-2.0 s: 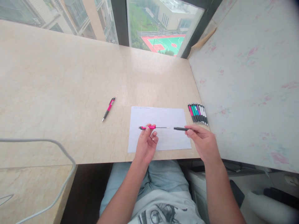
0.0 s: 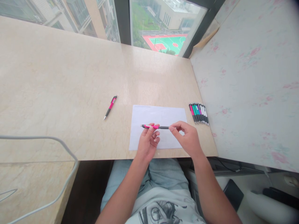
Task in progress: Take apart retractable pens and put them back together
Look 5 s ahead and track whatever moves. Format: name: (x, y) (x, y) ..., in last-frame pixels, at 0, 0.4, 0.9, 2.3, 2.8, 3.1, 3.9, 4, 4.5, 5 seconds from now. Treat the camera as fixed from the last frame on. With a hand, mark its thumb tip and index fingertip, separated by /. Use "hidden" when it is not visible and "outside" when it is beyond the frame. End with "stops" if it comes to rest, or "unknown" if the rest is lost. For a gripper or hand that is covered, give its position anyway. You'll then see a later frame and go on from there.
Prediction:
right hand: (171, 128)/(170, 130) (172, 128)/(174, 135) (172, 130)/(173, 133) (175, 130)/(172, 130) (172, 130)/(173, 134) (171, 131)/(171, 128) (173, 133)/(174, 132) (174, 132)/(175, 134) (174, 132)/(175, 137) (173, 130)/(173, 133)

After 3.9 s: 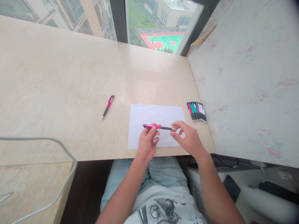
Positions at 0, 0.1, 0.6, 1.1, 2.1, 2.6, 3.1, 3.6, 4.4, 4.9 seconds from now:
pink retractable pen: (155, 126) (155, 126) (155, 127) (154, 126) (154, 128) (155, 127) (170, 134) (185, 125) (186, 128) (188, 129)
black pen grip section: (167, 128) (167, 128) (166, 129) (165, 127) (165, 129) (166, 130) (168, 149) (178, 137) (178, 136) (180, 137)
left hand: (156, 127)/(155, 125) (157, 127)/(156, 125) (157, 127)/(155, 125) (156, 127)/(155, 125) (156, 128)/(155, 126) (158, 130)/(156, 125) (172, 138)/(171, 140) (153, 131)/(154, 129) (134, 128)/(135, 126) (135, 128)/(136, 126)
right hand: (171, 131)/(172, 130) (173, 130)/(173, 132) (172, 130)/(173, 136) (171, 128)/(172, 131) (171, 128)/(170, 134) (171, 129)/(169, 137) (173, 128)/(168, 122) (192, 116)/(190, 118) (194, 119)/(195, 125) (199, 117)/(198, 127)

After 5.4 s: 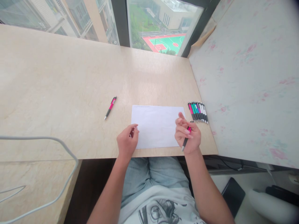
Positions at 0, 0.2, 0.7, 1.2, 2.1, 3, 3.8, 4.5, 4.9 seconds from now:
pink retractable pen: (188, 132) (188, 132) (179, 119) (159, 106) (159, 106) (170, 102) (178, 118) (167, 126) (167, 121)
black pen grip section: (185, 142) (186, 138) (167, 117) (154, 107) hidden (163, 103) (169, 125) (166, 138) (165, 133)
left hand: (136, 129)/(137, 127) (134, 129)/(137, 127) (144, 127)/(144, 121) (144, 129)/(143, 123) (143, 128)/(142, 123) (144, 128)/(142, 123) (145, 128)/(145, 122) (167, 140)/(164, 140) (166, 138)/(163, 136)
right hand: (187, 123)/(183, 117) (186, 121)/(183, 130) (168, 112)/(163, 116) (151, 102)/(155, 109) (151, 103)/(155, 110) (165, 95)/(163, 103) (171, 114)/(166, 121) (162, 124)/(165, 113) (164, 127)/(169, 113)

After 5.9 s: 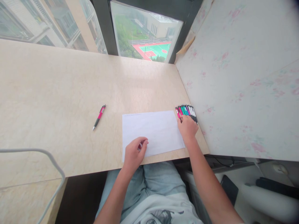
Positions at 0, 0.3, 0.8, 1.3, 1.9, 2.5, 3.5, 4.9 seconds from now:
pink retractable pen: (100, 115) (100, 115) (100, 115) (102, 115) (106, 114) (144, 129) (144, 130) (142, 129)
black pen grip section: (96, 123) (96, 123) (96, 123) (102, 124) (109, 125) (156, 132) (155, 131) (154, 129)
left hand: (146, 142)/(147, 142) (145, 142)/(147, 142) (138, 137)/(140, 138) (107, 119)/(100, 114) (109, 115)/(107, 115) (147, 130)/(145, 129) (145, 130)/(145, 130) (143, 128)/(143, 129)
right hand: (180, 119)/(181, 118) (180, 118)/(181, 118) (170, 127)/(167, 126) (160, 139)/(157, 139) (164, 136)/(160, 137) (162, 130)/(159, 134) (160, 128)/(159, 138) (160, 127)/(157, 132)

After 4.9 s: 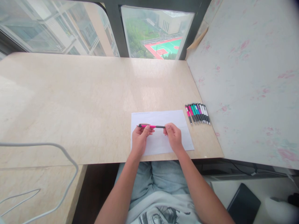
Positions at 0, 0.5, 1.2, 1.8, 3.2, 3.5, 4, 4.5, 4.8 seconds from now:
pink retractable pen: (149, 126) (149, 126) (148, 126) (147, 126) (143, 125) (143, 125) (141, 125) (136, 124) (136, 124)
black pen grip section: (160, 127) (160, 127) (159, 127) (160, 126) (154, 127) (156, 128) (159, 127) (149, 123) (152, 123)
left hand: (149, 126)/(150, 126) (149, 126)/(149, 126) (149, 126)/(149, 126) (148, 126)/(148, 126) (144, 125)/(144, 124) (144, 125)/(144, 125) (142, 124)/(143, 124) (136, 124)/(137, 123) (135, 124)/(137, 124)
right hand: (167, 126)/(164, 131) (167, 126)/(163, 129) (166, 126)/(163, 132) (163, 129)/(163, 124) (159, 128)/(158, 128) (160, 130)/(157, 129) (163, 129)/(160, 129) (154, 123)/(150, 123) (158, 124)/(154, 123)

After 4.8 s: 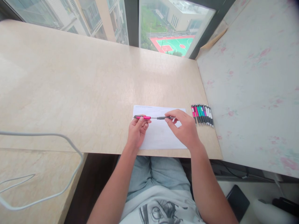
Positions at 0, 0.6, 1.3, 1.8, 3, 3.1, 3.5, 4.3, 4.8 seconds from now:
black pen grip section: (163, 118) (170, 118) (175, 111) (174, 110) (172, 113) (172, 114) (170, 114) (171, 113) (176, 113)
right hand: (169, 119)/(165, 118) (176, 118)/(174, 118) (175, 113)/(176, 111) (177, 115)/(175, 113) (174, 118)/(173, 115) (173, 118)/(174, 115) (172, 118)/(172, 114) (173, 117)/(172, 117) (178, 114)/(177, 112)

